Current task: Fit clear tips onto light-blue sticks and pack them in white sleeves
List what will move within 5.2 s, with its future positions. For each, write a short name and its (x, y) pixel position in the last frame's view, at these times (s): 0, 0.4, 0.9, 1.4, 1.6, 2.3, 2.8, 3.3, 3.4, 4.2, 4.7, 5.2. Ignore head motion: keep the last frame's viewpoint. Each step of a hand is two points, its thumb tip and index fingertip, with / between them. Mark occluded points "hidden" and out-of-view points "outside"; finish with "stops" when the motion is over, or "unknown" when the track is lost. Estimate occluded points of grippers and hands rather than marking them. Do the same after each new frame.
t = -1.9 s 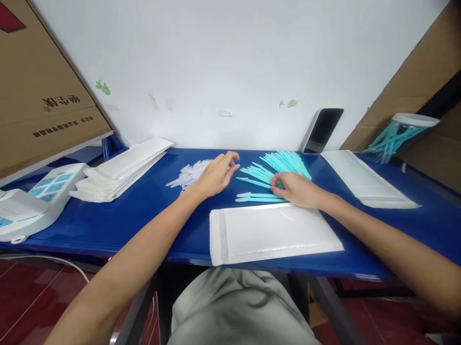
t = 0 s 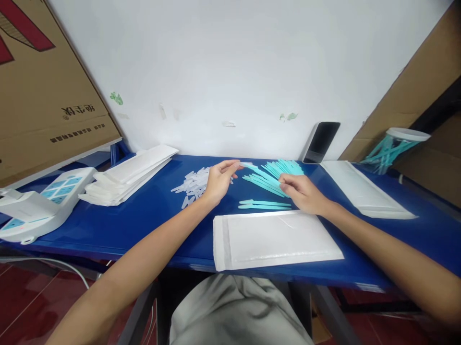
light-blue stick: (268, 176) (268, 178) (264, 179) (265, 200) stops
clear plastic tip: (245, 164) (250, 168) (246, 172) (246, 202) stops
left hand: (240, 164)/(241, 163) (245, 174)/(246, 164) (234, 169)/(242, 169) (236, 173)/(240, 178) (235, 174)/(239, 179) (233, 185)/(243, 183) (236, 184)/(239, 187) (236, 184)/(236, 185) (236, 184)/(236, 184) (235, 180)/(244, 177) (237, 178)/(241, 183) (247, 177)/(253, 175)
right hand: (279, 185)/(290, 193) (279, 188)/(287, 195) (276, 187)/(282, 195) (276, 196)/(285, 207) (277, 198)/(291, 206) (273, 193)/(267, 191) (272, 193)/(268, 194) (275, 195)/(277, 198) (276, 198)/(281, 202) (281, 197)/(288, 199) stops

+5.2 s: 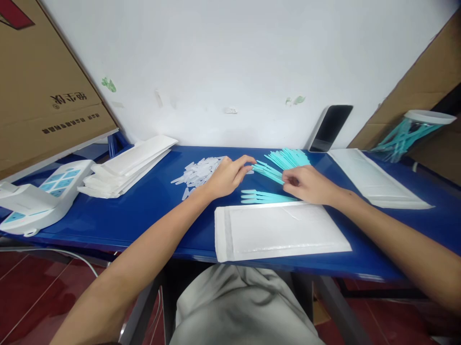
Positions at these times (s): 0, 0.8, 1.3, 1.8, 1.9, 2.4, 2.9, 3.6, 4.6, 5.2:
light-blue stick: (275, 172) (272, 175) (270, 172) (270, 170) (272, 167) (273, 162) (277, 169) (268, 187) stops
clear plastic tip: hidden hidden (244, 158) (243, 162) (245, 159) (247, 160) (256, 167) (249, 187) stops
left hand: (250, 167)/(256, 166) (229, 155)/(233, 161) (243, 154)/(239, 156) (245, 154)/(239, 159) (245, 154)/(239, 158) (247, 155)/(241, 160) (254, 167)/(247, 170) (232, 163)/(235, 161) (238, 176)/(240, 171) (239, 176)/(241, 175)
right hand: (287, 187)/(294, 190) (283, 185)/(291, 189) (280, 178)/(283, 183) (283, 171)/(286, 177) (284, 170)/(287, 175) (287, 166)/(289, 173) (284, 170)/(282, 174) (279, 184)/(276, 191) (272, 191)/(267, 193) (272, 191)/(264, 190)

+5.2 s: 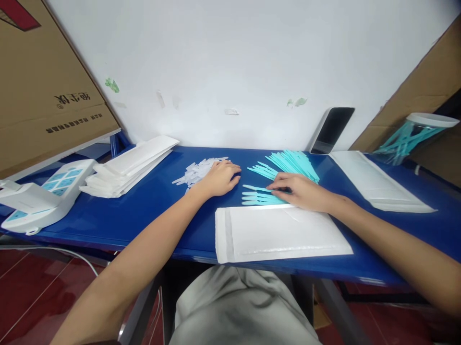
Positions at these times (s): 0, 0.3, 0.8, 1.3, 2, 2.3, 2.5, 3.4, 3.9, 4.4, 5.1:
clear plastic tip: hidden hidden hidden hidden (242, 176) (244, 175) (242, 170) (249, 173) (250, 172) (253, 172) (254, 175)
left hand: (240, 177)/(242, 176) (238, 176)/(242, 175) (236, 177)/(242, 173) (239, 176)/(245, 173) (240, 175)/(240, 176) (240, 175)/(241, 177) (239, 173)/(240, 174) (251, 175)/(254, 173) (252, 175)/(256, 173) (255, 177)/(255, 172) (258, 178)/(258, 174)
right hand: (273, 192)/(265, 191) (275, 187)/(266, 188) (277, 185)/(267, 185) (278, 183)/(272, 179) (278, 183)/(277, 185) (278, 182)/(280, 186) (281, 176)/(282, 179) (287, 173)/(284, 175) (288, 173)/(285, 176) (281, 176)/(281, 176) (277, 180)/(272, 177)

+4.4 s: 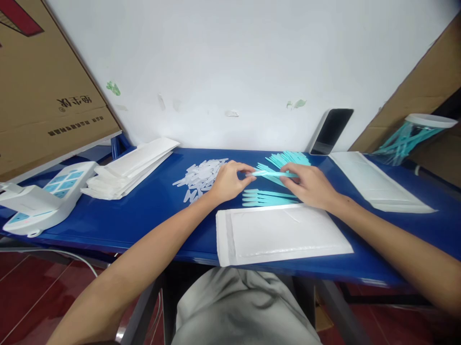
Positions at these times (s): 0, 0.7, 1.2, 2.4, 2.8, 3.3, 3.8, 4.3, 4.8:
light-blue stick: (276, 173) (275, 178) (273, 184) (270, 189) (270, 189) (270, 189) (270, 189) hidden hidden
clear plastic tip: (254, 173) (255, 176) (255, 182) (252, 187) (252, 187) (252, 187) (252, 187) hidden hidden
light-blue stick: hidden hidden hidden hidden (270, 177) (268, 181) (266, 184) (267, 190) (270, 174)
left hand: (255, 178)/(256, 174) (258, 179)/(258, 175) (254, 186)/(250, 182) (240, 177)/(236, 174) (240, 177)/(236, 174) (240, 177)/(237, 174) (226, 173)/(233, 169) (232, 172)/(237, 171) (234, 173)/(235, 174)
right hand: (281, 177)/(281, 178) (278, 182)/(273, 179) (273, 186)/(270, 186) (276, 186)/(268, 187) (277, 186)/(269, 181) (276, 186)/(267, 185) (273, 186)/(270, 189) (274, 189)/(275, 192) (277, 175)/(280, 180)

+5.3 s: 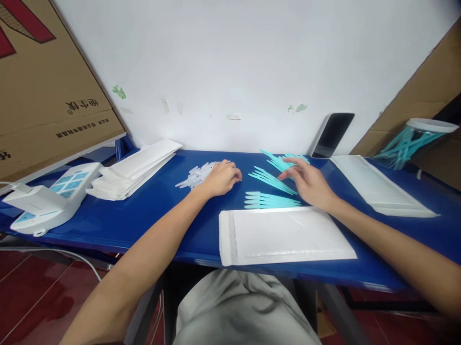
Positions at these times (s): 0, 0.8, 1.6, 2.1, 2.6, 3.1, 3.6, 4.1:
light-blue stick: (282, 164) (275, 175) (277, 178) (271, 197) stops
clear plastic tip: (241, 173) (248, 167) (257, 176) (253, 193) stops
left hand: (238, 178)/(240, 181) (248, 164)/(246, 163) (258, 179)/(255, 177) (246, 166)/(246, 169) (232, 165)/(235, 162) (225, 169)/(228, 168) (231, 175)/(231, 175) (232, 175)/(234, 174)
right hand: (288, 168)/(282, 164) (283, 177)/(275, 177) (286, 178)/(279, 182) (278, 193)/(280, 202) (279, 185)/(278, 189) (280, 187)/(276, 188) (277, 188)/(274, 189) (283, 179)/(280, 183)

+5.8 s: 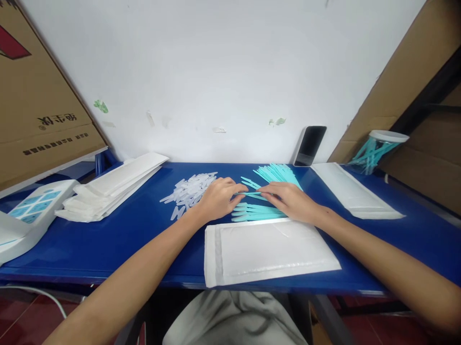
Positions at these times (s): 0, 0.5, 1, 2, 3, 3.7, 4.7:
light-blue stick: (264, 196) (256, 197) (256, 197) (258, 199) (259, 187) (260, 186) (261, 193)
clear plastic tip: hidden hidden hidden (232, 185) hidden (233, 185) (242, 192)
left hand: (243, 194)/(247, 192) (217, 181)/(216, 177) (212, 185)/(217, 183) (229, 185)/(237, 185) (226, 183)/(237, 180) (228, 183)/(236, 184) (242, 192)/(246, 185)
right hand: (264, 195)/(256, 194) (262, 198)/(256, 202) (262, 204)/(260, 208) (266, 197)/(265, 201) (270, 186)/(263, 189) (268, 188)/(266, 189) (264, 194)/(261, 194)

